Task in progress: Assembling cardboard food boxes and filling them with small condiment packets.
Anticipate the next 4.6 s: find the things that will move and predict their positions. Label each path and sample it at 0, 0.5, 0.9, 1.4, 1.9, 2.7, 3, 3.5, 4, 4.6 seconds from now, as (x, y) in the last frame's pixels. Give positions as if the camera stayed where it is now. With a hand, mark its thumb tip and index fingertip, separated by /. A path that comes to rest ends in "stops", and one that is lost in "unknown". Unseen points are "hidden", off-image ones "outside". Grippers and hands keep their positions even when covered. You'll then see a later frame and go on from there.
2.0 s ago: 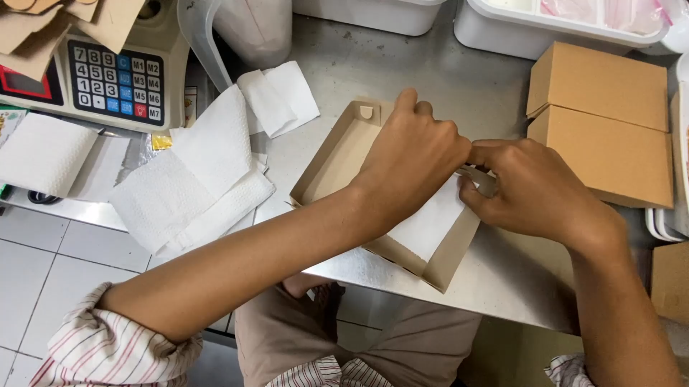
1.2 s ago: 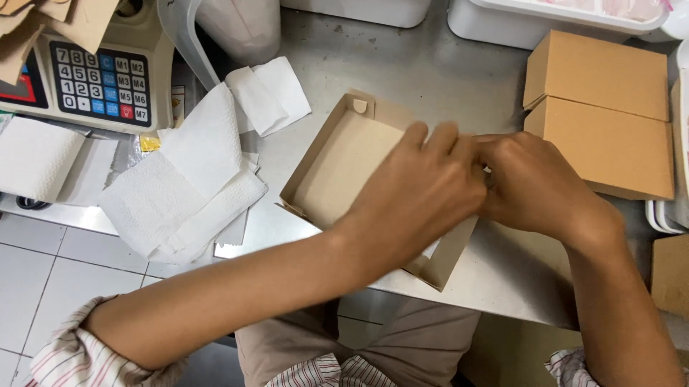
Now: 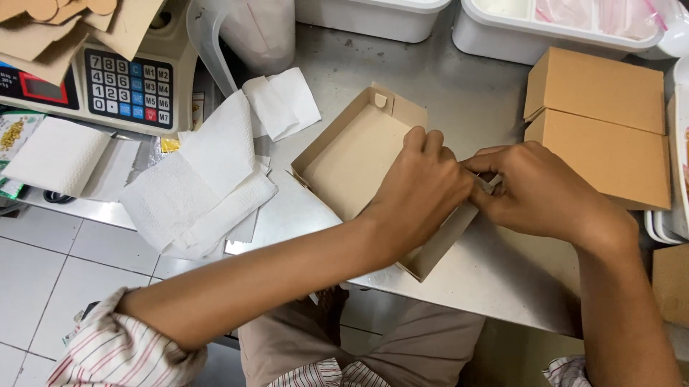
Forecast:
open brown cardboard food box: (385, 180) (390, 177) (389, 177) (388, 175) (396, 153) (413, 122) (410, 125) (405, 142) (393, 154) (393, 154)
white tissue liner: (435, 216) (431, 196) (434, 194) (432, 188) (417, 189) (417, 166) (414, 167) (397, 182) (389, 177) (389, 177)
folded white tissue: (282, 103) (282, 103) (282, 103) (282, 103) (282, 103) (282, 103) (286, 100) (286, 59) (425, 100) (427, 207)
left hand: (431, 174)/(436, 201) (361, 225)/(386, 246) (362, 222)/(393, 238) (419, 229)/(403, 247) (374, 247)/(382, 246) (248, 167)/(241, 154) (273, 126)/(274, 130) (248, 67)/(254, 60) (348, 48)/(379, 58) (208, 217)/(215, 182)
right hand: (472, 187)/(467, 196) (471, 186)/(499, 207) (470, 187)/(502, 205) (474, 187)/(510, 199) (463, 188)/(500, 209) (457, 165)/(485, 212) (456, 173)/(483, 212) (430, 200)/(472, 242) (472, 164)/(471, 108) (425, 245)/(430, 224)

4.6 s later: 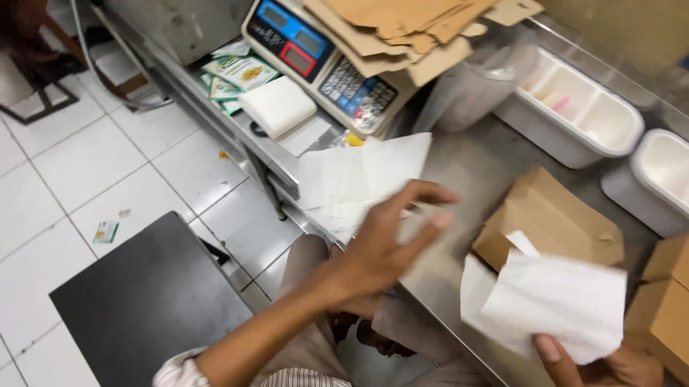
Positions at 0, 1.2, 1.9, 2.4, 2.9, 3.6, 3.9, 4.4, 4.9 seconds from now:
folded white tissue: (547, 304) (378, 188) (483, 194) (385, 235) (338, 285) (237, 316) (244, 317) (271, 314) (344, 229)
white tissue sheet: hidden (304, 185) (347, 264) (351, 278) (304, 299) hidden hidden hidden hidden
square white tissue sheet: hidden hidden hidden hidden (348, 184) (348, 179) (348, 181) (425, 150) (541, 190)
left hand: (445, 221)/(453, 200) (309, 158)/(315, 157) (345, 243)/(356, 246) (345, 242)/(356, 242) (319, 265)/(331, 256) (224, 288)/(231, 294) (230, 288)/(239, 293) (249, 287)/(250, 292) (297, 219)/(303, 220)
right hand: (541, 334)/(553, 319) (381, 182)/(374, 155) (501, 175)/(489, 161) (398, 228)/(369, 211) (327, 301)/(322, 265) (332, 222)/(331, 205) (349, 213)/(348, 205) (486, 119)/(478, 131) (631, 169)/(625, 179)

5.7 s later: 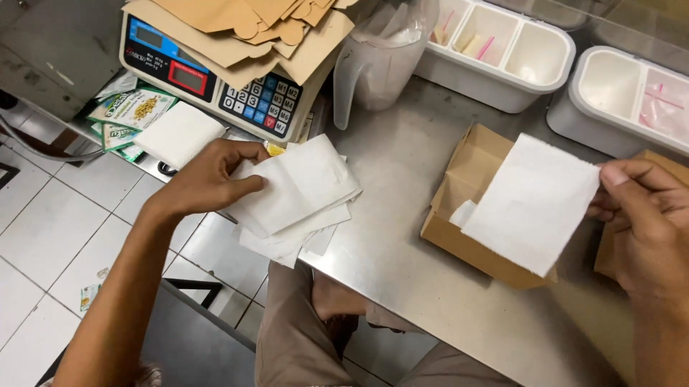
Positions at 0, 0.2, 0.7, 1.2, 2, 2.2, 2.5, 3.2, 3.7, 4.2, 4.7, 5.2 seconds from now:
open brown cardboard food box: (474, 210) (474, 210) (507, 214) (523, 291) (503, 293) (501, 294) (505, 298) (497, 298) (489, 294) (494, 298) (493, 278) (492, 295)
white tissue liner: (464, 214) (464, 214) (504, 235) (444, 287) hidden hidden hidden hidden hidden hidden hidden hidden
square white tissue sheet: (531, 204) (554, 199) (569, 198) (531, 318) (458, 281) (457, 286) (457, 290) (449, 295) (440, 283) (440, 277) (433, 271) (439, 277)
left hand: (269, 179)/(277, 181) (263, 182)/(259, 144) (454, 220)/(446, 200) (436, 222)/(472, 218) (433, 216)/(468, 214) (426, 217)/(461, 213) (429, 219)/(465, 215) (424, 216)/(462, 217) (424, 215)/(453, 224) (424, 238)/(457, 222) stops
right hand: (609, 171)/(602, 176) (634, 167)/(624, 175) (638, 178)/(626, 180) (565, 237)/(548, 249) (484, 233)/(478, 227) (496, 232)/(487, 219) (457, 252)/(438, 239) (432, 253)/(427, 245) (448, 229)/(445, 218) (441, 226)/(436, 213) (432, 310)/(422, 290) (459, 249)/(472, 209)

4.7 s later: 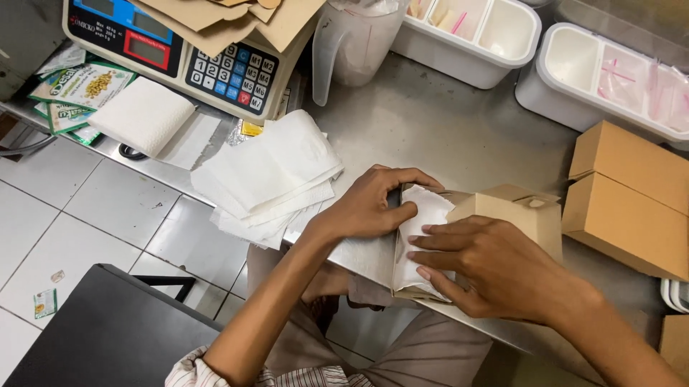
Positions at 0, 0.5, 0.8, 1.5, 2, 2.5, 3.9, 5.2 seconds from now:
open brown cardboard food box: (477, 242) (476, 258) (479, 257) (476, 267) (489, 270) (490, 273) (491, 273) (498, 269)
square white tissue sheet: (422, 239) (429, 244) (435, 244) (436, 257) (448, 256) (443, 239) (447, 244) (452, 237)
left hand: (412, 206)/(443, 194) (411, 211)/(442, 192) (411, 213)/(440, 193) (407, 222)/(435, 191) (422, 247)/(440, 234) (432, 320)/(412, 273) (426, 285)/(407, 269) (480, 279)/(436, 259)
right hand: (422, 276)/(410, 259) (442, 218)/(453, 179) (450, 206)/(448, 195) (456, 213)/(444, 185) (475, 215)/(460, 195) (483, 218)/(466, 195) (465, 221)/(493, 221) (477, 221)/(484, 215)

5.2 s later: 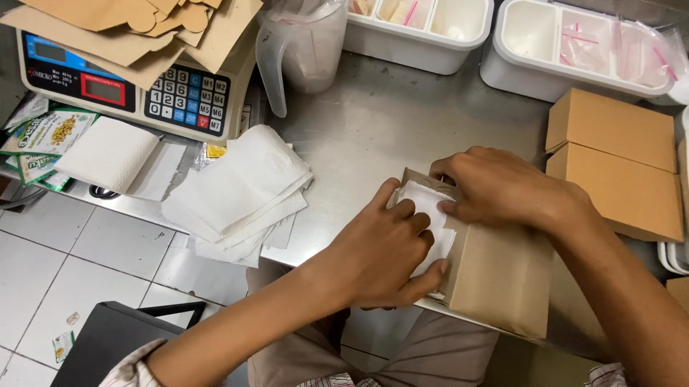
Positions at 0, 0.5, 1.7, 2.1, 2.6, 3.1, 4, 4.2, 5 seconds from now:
open brown cardboard food box: (470, 253) (465, 226) (428, 93) (437, 70) (421, 70) (410, 87) (430, 94) (434, 98) (434, 99)
square white tissue sheet: (431, 226) (428, 219) (413, 126) (426, 118) (426, 130) stops
small zip bag of pale condiment: hidden hidden hidden hidden outside outside (487, 74) (481, 96) outside
left hand: (447, 266)/(406, 252) (451, 247)/(430, 210) (433, 167)/(439, 171) (423, 79)/(428, 71) (405, 73)/(383, 42) (371, 68)/(351, 56) (400, 146)/(394, 59) (404, 159)/(412, 72) (407, 145)/(410, 65)
right hand: (445, 207)/(452, 200) (450, 167)/(446, 178) (452, 126)/(440, 118) (454, 119)/(445, 105) outside/(426, 10) outside (510, 91)/(503, 94) (502, 115)/(496, 115) outside

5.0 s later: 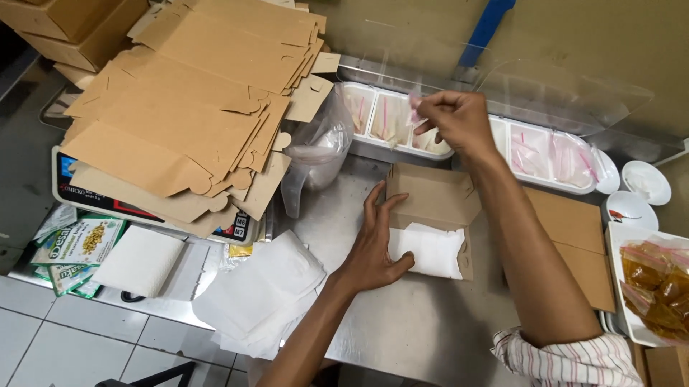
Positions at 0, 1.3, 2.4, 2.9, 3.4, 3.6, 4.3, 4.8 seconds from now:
small zip bag of pale condiment: (407, 120) (444, 188) (464, 244) (448, 244) (449, 247) (449, 247) (449, 247) hidden
small zip bag of condiment with pink strip: hidden (414, 191) (402, 182) (402, 182) (402, 180) (421, 191) (485, 230) (451, 240)
left hand: (410, 256)/(408, 194) (419, 252)/(404, 195) (433, 276)/(408, 196) (436, 279)/(410, 196) (439, 282)/(413, 197) (442, 281)/(416, 200) (437, 270)/(407, 200) (439, 270)/(411, 198)
right hand: (418, 108)/(416, 106) (449, 174)/(450, 160) (491, 242)/(493, 231) (446, 244)/(449, 242) (416, 183)/(419, 180) (397, 189)/(404, 181) (495, 231)/(494, 229) (459, 246)/(463, 242)

